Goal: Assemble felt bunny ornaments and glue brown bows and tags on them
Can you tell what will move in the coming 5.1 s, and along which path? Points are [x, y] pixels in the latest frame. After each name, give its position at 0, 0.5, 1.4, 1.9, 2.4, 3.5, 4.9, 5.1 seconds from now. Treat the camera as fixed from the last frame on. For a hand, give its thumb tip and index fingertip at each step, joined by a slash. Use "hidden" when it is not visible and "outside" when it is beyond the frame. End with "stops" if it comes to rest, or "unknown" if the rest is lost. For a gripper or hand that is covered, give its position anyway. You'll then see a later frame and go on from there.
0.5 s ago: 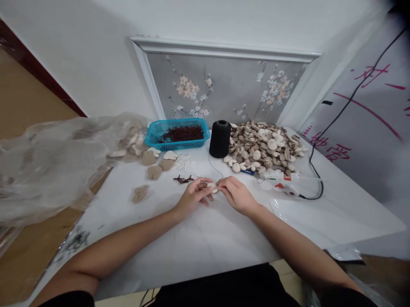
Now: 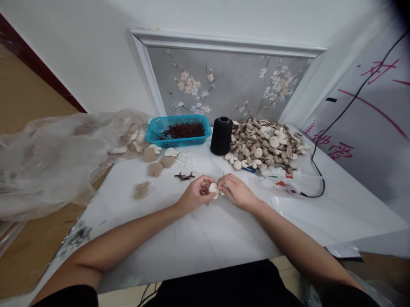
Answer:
tan and cream felt bunny piece: [215, 190] [218, 193] [216, 193] [215, 193] [147, 189] [142, 189] stops
tan and cream felt bunny piece: [155, 169] [155, 169] [155, 169] [155, 169] [155, 169] [202, 213] [204, 214] [208, 215]
left hand: [217, 194]/[215, 184] [214, 198]/[217, 191] [218, 202]/[216, 195] [220, 203]/[215, 196] [158, 187]/[154, 187] [193, 218]/[199, 216] [204, 163]/[201, 157] [217, 152]/[212, 147]
right hand: [220, 188]/[219, 190] [222, 189]/[222, 190] [218, 194]/[213, 179] [219, 199]/[215, 191] [216, 206]/[214, 189] [206, 220]/[210, 221] [216, 218]/[208, 221] [221, 217]/[215, 220]

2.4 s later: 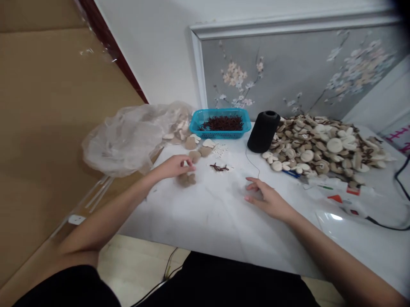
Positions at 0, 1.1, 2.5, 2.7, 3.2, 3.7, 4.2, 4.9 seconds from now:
tan and cream felt bunny piece: [194, 156] [231, 200] [232, 201] [238, 203] [241, 202] [247, 177] [240, 194] [240, 192]
strand of black thread: [256, 167] [256, 167] [256, 167] [256, 167] [259, 165] [244, 181] [242, 170] [246, 171]
left hand: [196, 168]/[192, 168] [224, 202]/[229, 202] [239, 154]/[237, 147] [255, 145]/[249, 139] [248, 153]/[247, 160] [246, 201]/[239, 210] [239, 194]/[235, 200] [240, 204]/[235, 208]
right hand: [247, 198]/[246, 181] [235, 208]/[238, 210] [244, 209]/[237, 209] [250, 209]/[244, 211] [252, 207]/[250, 210] [257, 182]/[257, 184] [248, 199]/[246, 203] [250, 197]/[249, 199]

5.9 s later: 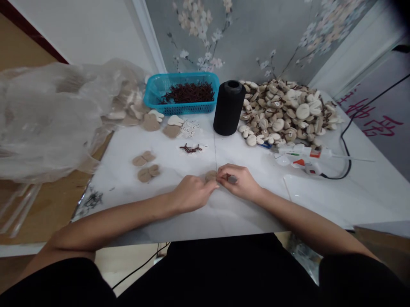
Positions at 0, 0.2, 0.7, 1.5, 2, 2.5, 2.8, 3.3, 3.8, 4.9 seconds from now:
tan and cream felt bunny piece: [212, 177] [214, 181] [215, 183] [216, 182] [217, 172] [216, 175] [220, 180] [219, 172] [220, 171] [223, 168]
strand of black thread: [215, 156] [215, 156] [216, 155] [217, 155] [215, 154] [217, 154] [216, 147] [211, 148] [211, 148] [214, 145]
left hand: [214, 188]/[212, 191] [212, 180]/[211, 186] [216, 169]/[211, 177] [217, 170]/[216, 176] [220, 185]/[214, 189] [219, 182]/[215, 188] [222, 168]/[227, 164] [216, 167]/[211, 172] [213, 165]/[207, 173] [219, 167]/[212, 169]
right hand: [220, 180]/[219, 182] [221, 182]/[218, 184] [223, 182]/[234, 176] [225, 182]/[238, 175] [224, 174]/[226, 175] [222, 183]/[220, 184] [226, 182]/[224, 184] [226, 174]/[226, 174] [227, 171]/[227, 173] [223, 168]/[221, 161]

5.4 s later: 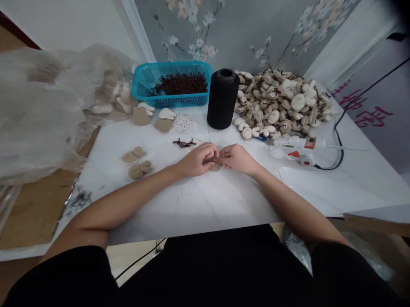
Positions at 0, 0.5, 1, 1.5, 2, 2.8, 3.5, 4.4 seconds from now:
tan and cream felt bunny piece: [215, 164] [213, 161] [210, 157] [206, 159] [212, 159] [205, 152] [213, 161] [215, 165]
strand of black thread: [208, 138] [214, 146] [215, 140] [220, 131] [211, 139] [201, 132] [205, 137] [205, 140]
left hand: [215, 164]/[205, 160] [221, 152]/[202, 150] [222, 142]/[217, 140] [238, 120]/[232, 115] [212, 153]/[210, 150] [203, 151]/[200, 155] [213, 165]/[207, 168] [209, 169]/[211, 171]
right hand: [217, 160]/[218, 163] [217, 157]/[217, 159] [213, 155]/[214, 159] [209, 154]/[211, 158] [214, 155]/[216, 160] [214, 162]/[214, 167] [220, 155]/[215, 158] [217, 156]/[219, 160]

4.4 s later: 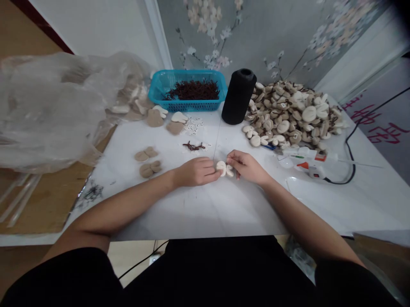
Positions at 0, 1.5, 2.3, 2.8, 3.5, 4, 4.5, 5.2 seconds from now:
tan and cream felt bunny piece: [224, 169] [224, 173] [223, 168] [221, 166] [219, 167] [220, 170] [221, 172] [152, 154]
left hand: [218, 172]/[220, 174] [217, 179]/[223, 183] [222, 171]/[221, 169] [221, 171]/[216, 169] [219, 170]/[216, 169] [218, 172]/[221, 170] [217, 175]/[220, 173] [171, 142]/[173, 135]
right hand: [227, 160]/[228, 164] [228, 167]/[227, 171] [229, 162]/[227, 164] [227, 175]/[227, 164] [227, 164]/[224, 166] [228, 165]/[226, 165] [222, 167]/[219, 165] [220, 173]/[215, 171]

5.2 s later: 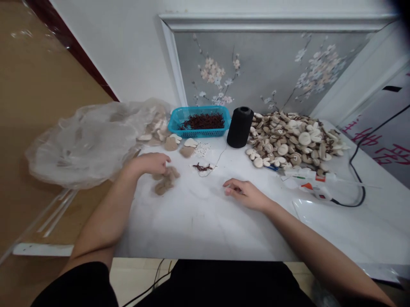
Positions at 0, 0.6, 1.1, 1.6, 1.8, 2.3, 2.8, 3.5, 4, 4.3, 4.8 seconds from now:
tan and cream felt bunny piece: [186, 151] [206, 175] [221, 192] [221, 192] [219, 193] [225, 192] [234, 160] [229, 146] [220, 183] [219, 189] [225, 179]
strand of black thread: [216, 163] [216, 163] [216, 163] [216, 163] [216, 163] [220, 156] [228, 152] [223, 171] [227, 166] [227, 164] [230, 165]
right hand: [228, 189]/[224, 188] [229, 190]/[228, 174] [225, 200]/[225, 195] [228, 195]/[227, 197] [231, 197]/[225, 198] [234, 197]/[227, 196] [234, 162]/[237, 164] [232, 150]/[236, 152] [233, 187]/[229, 191] [230, 193]/[228, 197] [232, 185]/[233, 186]

